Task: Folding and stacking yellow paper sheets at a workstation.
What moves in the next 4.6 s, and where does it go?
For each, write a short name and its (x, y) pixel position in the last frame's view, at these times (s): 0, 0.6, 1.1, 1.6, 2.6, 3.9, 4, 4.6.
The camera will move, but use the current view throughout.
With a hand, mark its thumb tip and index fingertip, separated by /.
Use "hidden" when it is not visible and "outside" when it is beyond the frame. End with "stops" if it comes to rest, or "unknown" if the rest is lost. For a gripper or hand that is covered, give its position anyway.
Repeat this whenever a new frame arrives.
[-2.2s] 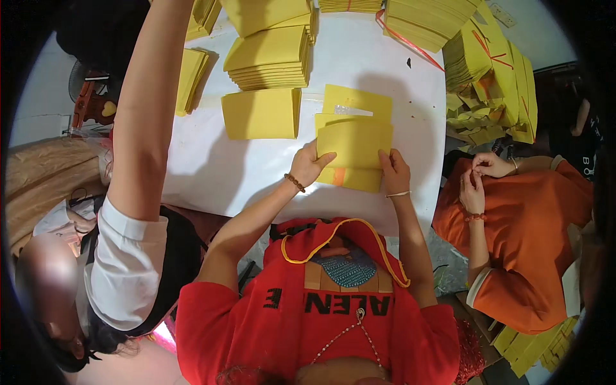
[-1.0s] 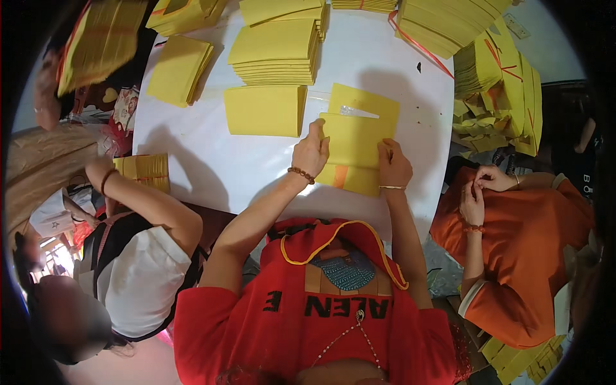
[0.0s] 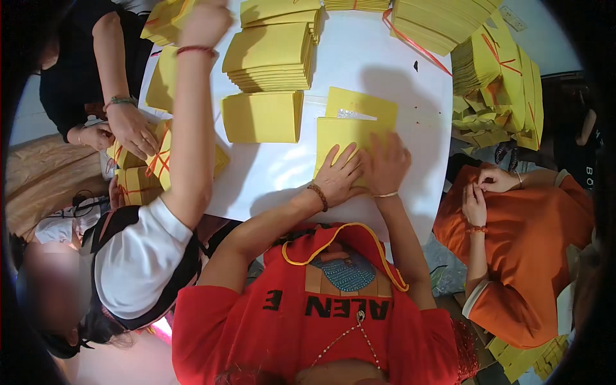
yellow paper sheaf with silver foil square: (348, 146) (338, 144) (291, 137) (262, 115) stops
yellow paper sheaf with silver foil square: (362, 109) (362, 109) (362, 109) (362, 109) (351, 142) (353, 135) stops
left hand: (362, 190)/(367, 160) (347, 176)/(361, 147) (278, 152)/(292, 131) (269, 144)/(268, 115) (265, 141)/(264, 113) (324, 172)/(320, 170) stops
right hand: (368, 151)/(372, 139) (350, 155)/(356, 127) (375, 132)/(368, 120) (305, 144)/(301, 139) (335, 134)/(330, 119) (387, 162)/(384, 155) (388, 162)/(386, 155) (386, 168)/(377, 161)

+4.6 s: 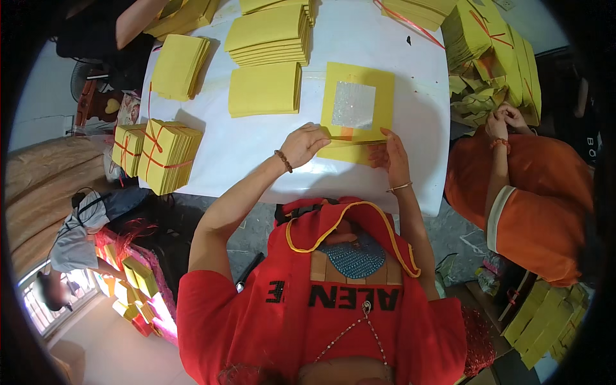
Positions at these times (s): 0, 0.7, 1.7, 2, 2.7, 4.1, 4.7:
left hand: (327, 142)/(324, 140) (335, 152)/(351, 140) (333, 152)/(348, 137) (333, 149)/(347, 134) (336, 146)/(342, 136) (331, 151)/(348, 133) (325, 141)/(339, 125)
right hand: (390, 136)/(381, 132) (400, 140)/(402, 131) (387, 139)/(389, 132) (377, 146)/(381, 136) (377, 132)/(379, 137) (381, 140)/(383, 131) (382, 144)/(381, 137)

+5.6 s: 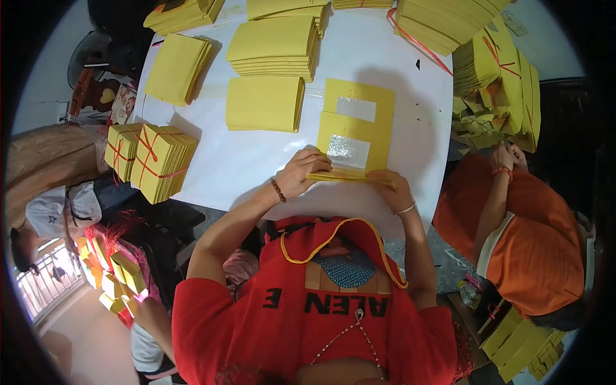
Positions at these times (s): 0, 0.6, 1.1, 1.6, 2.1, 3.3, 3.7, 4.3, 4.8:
left hand: (324, 177)/(330, 168) (329, 150)/(318, 138) (323, 146)/(317, 138) (324, 142)/(317, 136) (323, 142)/(315, 123) (356, 172)/(366, 149) (339, 151)/(346, 126) (343, 171)/(345, 136) (348, 169)/(360, 144)
right hand: (374, 184)/(371, 175) (374, 167)/(391, 146) (372, 164)/(381, 148) (372, 162)/(381, 147) (371, 160)/(380, 148) (340, 163)/(350, 137) (341, 155)/(354, 131) (357, 154)/(372, 127) (362, 150)/(373, 125)

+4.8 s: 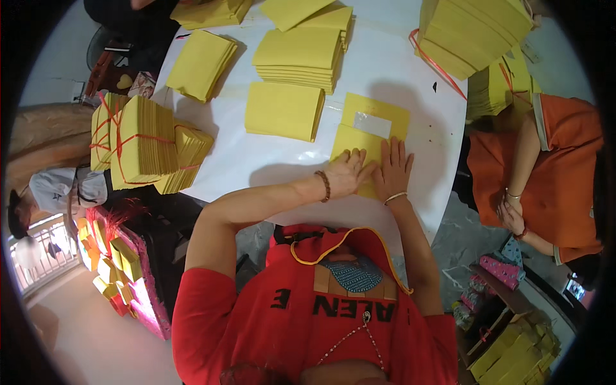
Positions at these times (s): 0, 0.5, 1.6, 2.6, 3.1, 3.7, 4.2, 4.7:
yellow paper sheaf with silver foil square: (366, 159) (369, 158) (287, 111) (288, 114) (280, 113) stops
yellow paper sheaf with silver foil square: (373, 121) (373, 121) (373, 121) (369, 144) (368, 145) (366, 147) (364, 150) (364, 159)
left hand: (358, 183)/(371, 160) (358, 178)/(375, 154) (262, 114)/(251, 96) (281, 125)/(284, 112) (339, 189)/(358, 172) (347, 162)/(340, 168) (342, 167)/(342, 172) (341, 158)/(341, 163)
right hand: (372, 165)/(385, 142) (388, 162)/(404, 138) (309, 126)/(326, 110) (375, 152)/(372, 138) (385, 167)/(385, 156) (385, 178)/(387, 161) stops

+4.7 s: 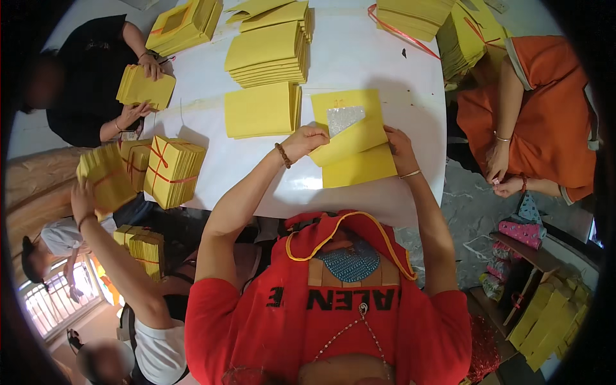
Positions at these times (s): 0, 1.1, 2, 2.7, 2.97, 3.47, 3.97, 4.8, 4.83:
yellow paper sheaf with silver foil square: (350, 137) (354, 168) (361, 149) (361, 148) (359, 149) (361, 143) (361, 144) (370, 142) (367, 144)
left hand: (328, 141)/(330, 146) (317, 183)/(331, 173) (329, 147)/(323, 139) (343, 165)/(345, 148) (361, 185)/(367, 157) (349, 163)/(357, 140) (356, 175)/(358, 142) (358, 153)/(362, 133) (355, 154)/(360, 133)
right hand: (377, 148)/(376, 133) (384, 190)/(379, 186) (376, 168)/(384, 153) (376, 164)/(385, 150) (374, 164)/(383, 151) (351, 161)/(362, 138) (348, 168)/(358, 143) (412, 142)/(406, 133) (406, 143)/(400, 132)

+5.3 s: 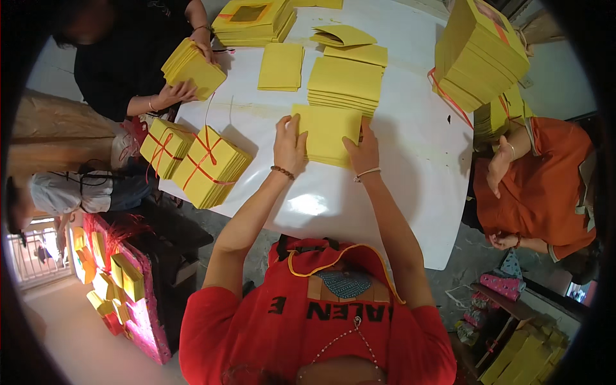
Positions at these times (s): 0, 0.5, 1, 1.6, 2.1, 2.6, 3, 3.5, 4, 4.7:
yellow paper sheaf with silver foil square: (326, 132) (331, 141) (327, 168) (334, 161) (335, 152) stops
stack of folded yellow papers: (326, 137) (331, 145) (327, 162) (335, 159) (334, 154) stops
left hand: (306, 136)/(298, 115) (315, 142)/(298, 128) (311, 175)/(307, 143) (319, 159)/(315, 140) (319, 142)/(308, 128) (324, 179)/(337, 157) (321, 178)/(332, 159) (319, 176)/(328, 156) (303, 147)/(288, 131) (318, 145)/(312, 143)
right hand: (348, 140)/(362, 119) (348, 156)/(370, 139) (338, 185)/(358, 146) (346, 170)/(356, 151) (345, 156)/(348, 150) (342, 157)/(350, 151) (326, 169)/(331, 145) (320, 174)/(329, 147) (322, 172)/(332, 148) (328, 174)/(337, 150)

